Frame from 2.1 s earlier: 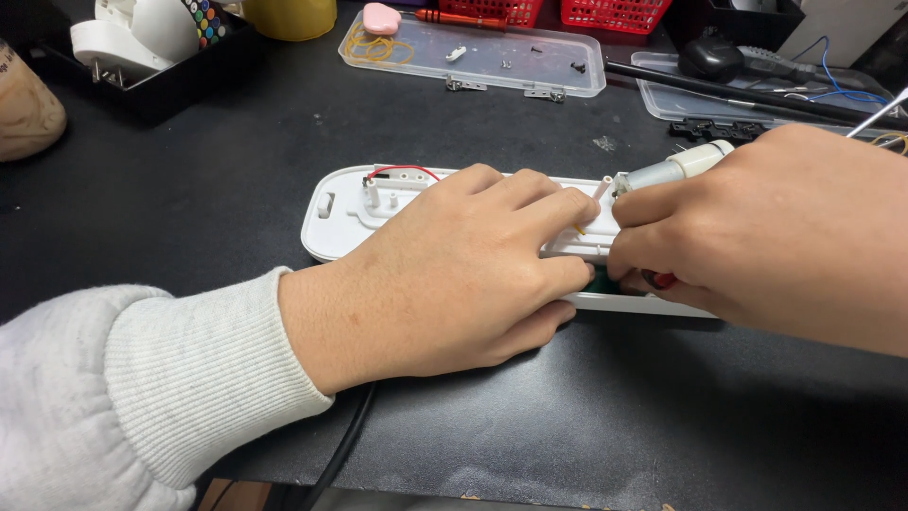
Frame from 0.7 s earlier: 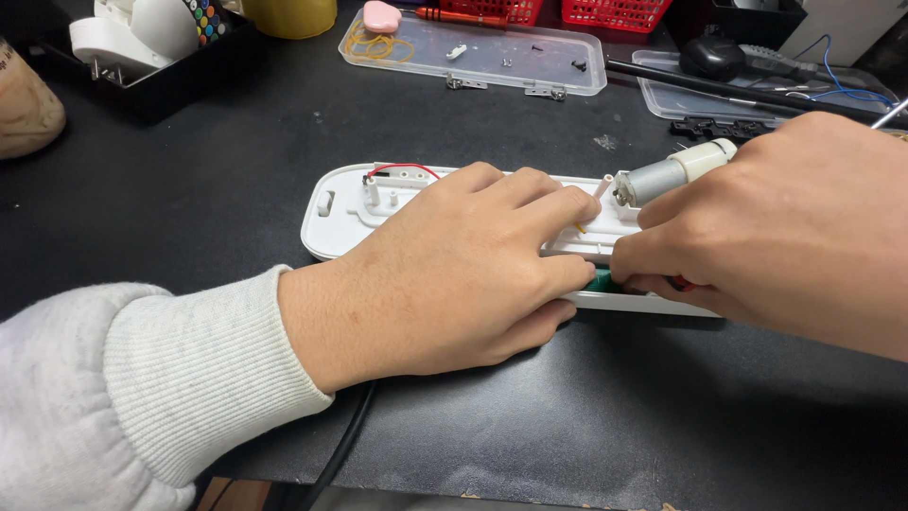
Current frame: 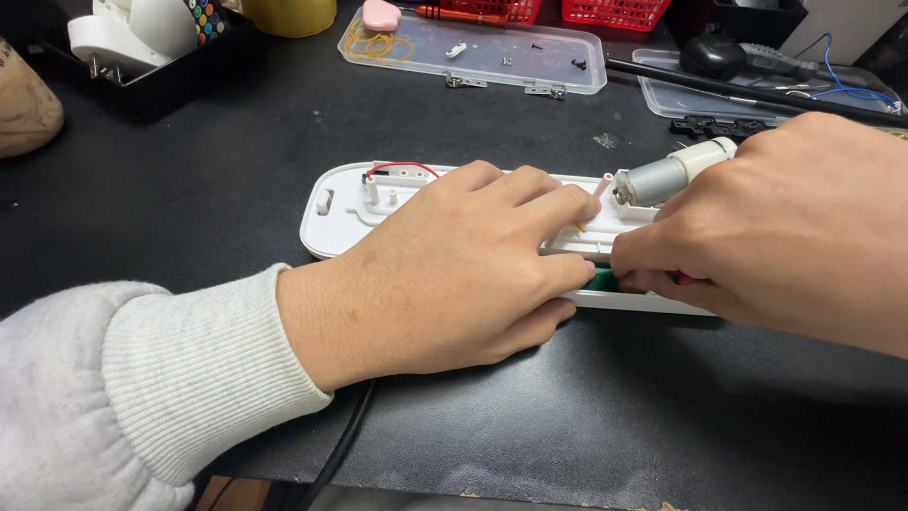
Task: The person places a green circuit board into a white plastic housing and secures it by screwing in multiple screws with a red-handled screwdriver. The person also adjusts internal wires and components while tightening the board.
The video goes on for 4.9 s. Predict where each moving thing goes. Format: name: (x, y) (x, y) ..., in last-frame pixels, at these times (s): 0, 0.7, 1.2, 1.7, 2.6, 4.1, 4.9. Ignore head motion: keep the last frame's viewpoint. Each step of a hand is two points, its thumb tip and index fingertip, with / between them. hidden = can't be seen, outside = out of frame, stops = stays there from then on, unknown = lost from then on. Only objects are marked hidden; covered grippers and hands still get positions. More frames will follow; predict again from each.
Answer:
red-handled screwdriver: (680, 278) (674, 283) (677, 280) (675, 278) (672, 280) (812, 133) (728, 161)
right hand: (658, 246)/(692, 278) (667, 250)/(705, 278) (669, 245)/(707, 272) (668, 240)/(704, 279) (648, 255)/(691, 271) (888, 92)/(810, 72) (712, 160)/(823, 6)

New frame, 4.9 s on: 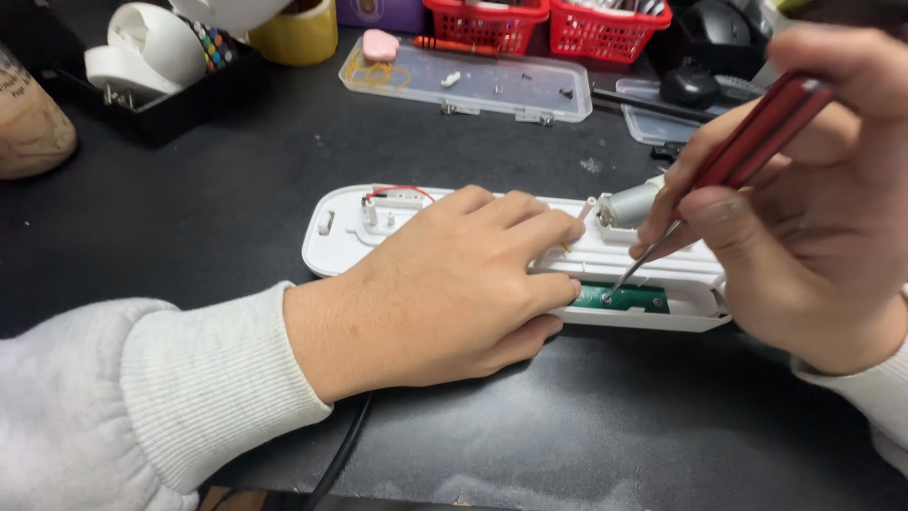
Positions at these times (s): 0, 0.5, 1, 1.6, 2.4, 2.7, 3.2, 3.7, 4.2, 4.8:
red-handled screwdriver: (702, 187) (704, 185) (699, 192) (692, 203) (691, 212) (693, 211) (706, 218) (707, 221) (691, 221) (699, 215)
right hand: (689, 186)/(777, 55) (688, 190)/(767, 75) (666, 208)/(773, 76) (706, 201)/(759, 91) (717, 219)/(767, 106) (685, 228)/(780, 121) (678, 231)/(781, 126) (756, 213)/(771, 124) (688, 234)/(760, 121) (673, 233)/(781, 125)

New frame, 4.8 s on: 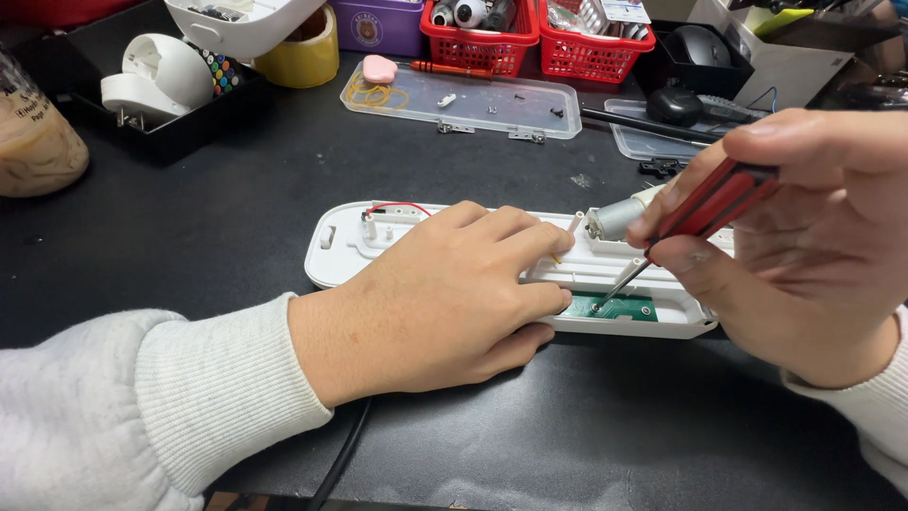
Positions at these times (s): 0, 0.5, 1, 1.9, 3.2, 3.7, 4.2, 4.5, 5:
red-handled screwdriver: (681, 227) (680, 231) (675, 224) (676, 224) (682, 225) (656, 163) (549, 93) (512, 69) (506, 71)
right hand: (659, 244)/(752, 143) (699, 237)/(736, 135) (671, 241)/(731, 137) (663, 245)/(751, 139) (670, 245)/(753, 140) (656, 140)/(670, 93) (499, 44)/(498, 44) (497, 113)/(502, 102) (498, 102)/(529, 98)

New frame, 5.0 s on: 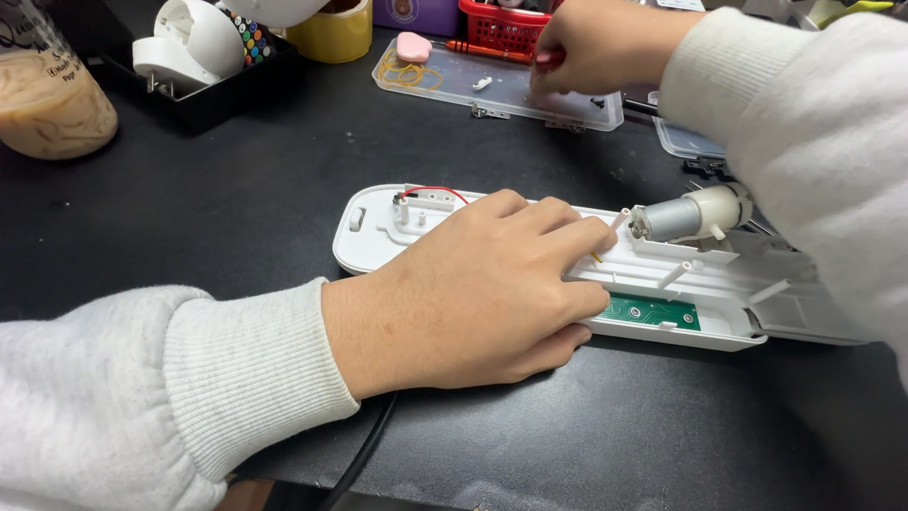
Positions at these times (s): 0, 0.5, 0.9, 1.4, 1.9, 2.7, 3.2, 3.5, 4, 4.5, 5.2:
red-handled screwdriver: (549, 58) (616, 103) (729, 178) (644, 284) (626, 324) (622, 327) (615, 323) (620, 325) (625, 330) (623, 323) (634, 324)
left hand: (587, 329)/(559, 310) (567, 337)/(556, 303) (567, 347)/(603, 256) (563, 347)/(542, 261) (561, 348)/(543, 262) (560, 343)/(543, 256) (557, 341)/(546, 251) (559, 342)/(545, 252) stops
right hand: (537, 91)/(570, 89) (668, 52)/(684, 64) (632, 204)/(626, 212) (614, 309)/(606, 295) (644, 296)/(606, 307) (649, 303)/(616, 313) (650, 289)/(621, 310) (653, 291)/(628, 311) (639, 296)/(613, 313) (623, 298)/(603, 303) (626, 296)/(619, 307)

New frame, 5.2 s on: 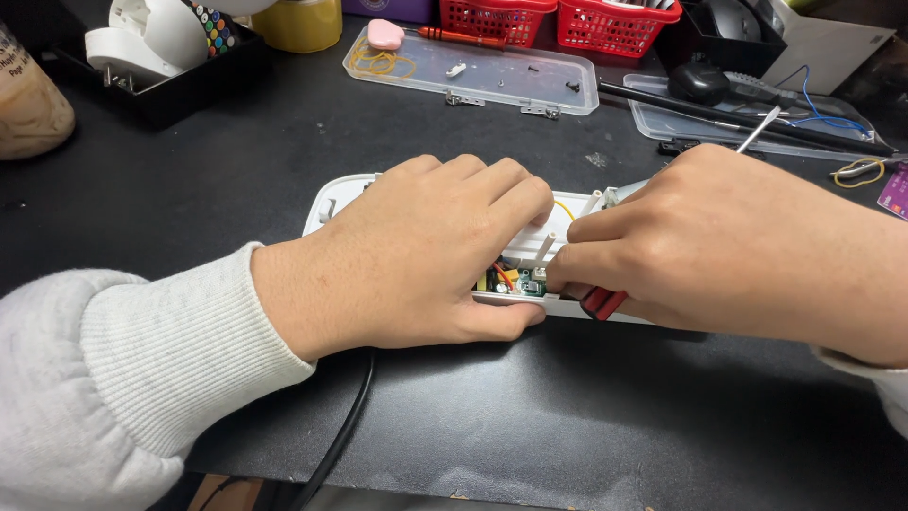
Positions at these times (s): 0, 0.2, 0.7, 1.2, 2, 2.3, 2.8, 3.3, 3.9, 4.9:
red-handled screwdriver: (607, 299) (609, 298) (611, 291) (611, 292) (603, 298) (606, 301) (607, 301) (610, 301) (611, 296) (600, 273)
right hand: (599, 272)/(593, 284) (602, 274)/(597, 285) (599, 272)/(608, 281) (598, 284)/(597, 278) (607, 260)/(611, 283) (605, 269)/(609, 285) (604, 273)/(581, 280) (607, 268)/(608, 284) (605, 272)/(594, 283) (598, 283)/(582, 286)

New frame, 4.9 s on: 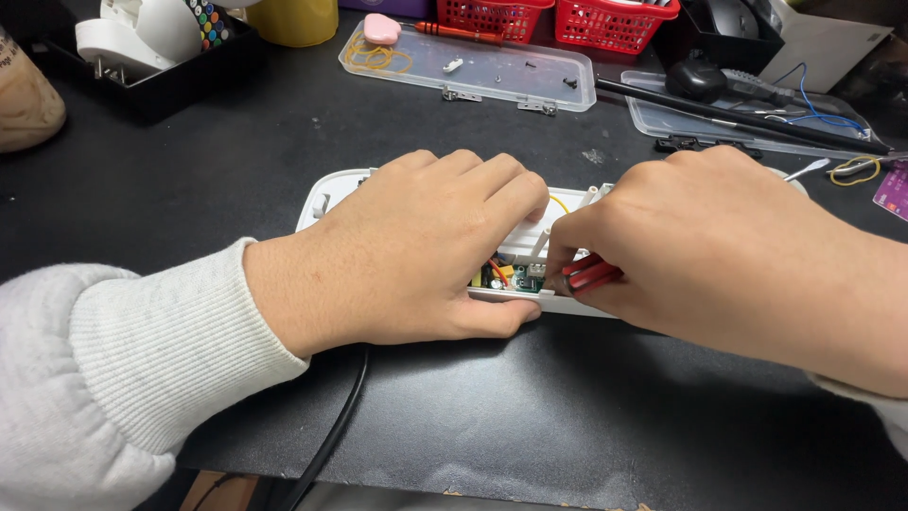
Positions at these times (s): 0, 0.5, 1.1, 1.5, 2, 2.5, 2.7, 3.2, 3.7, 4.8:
red-handled screwdriver: (596, 270) (591, 264) (632, 165) (713, 58) (649, 160) (649, 168) (650, 170) (648, 174) (647, 186) (632, 192)
right hand: (594, 279)/(578, 283) (553, 280)/(640, 289) (652, 196)/(584, 175) (760, 4)/(697, 27) (657, 150)/(712, 38) (656, 155)/(702, 51) (657, 157)/(703, 59) (661, 169)/(704, 60) (606, 211)/(729, 78) (663, 187)/(708, 84)

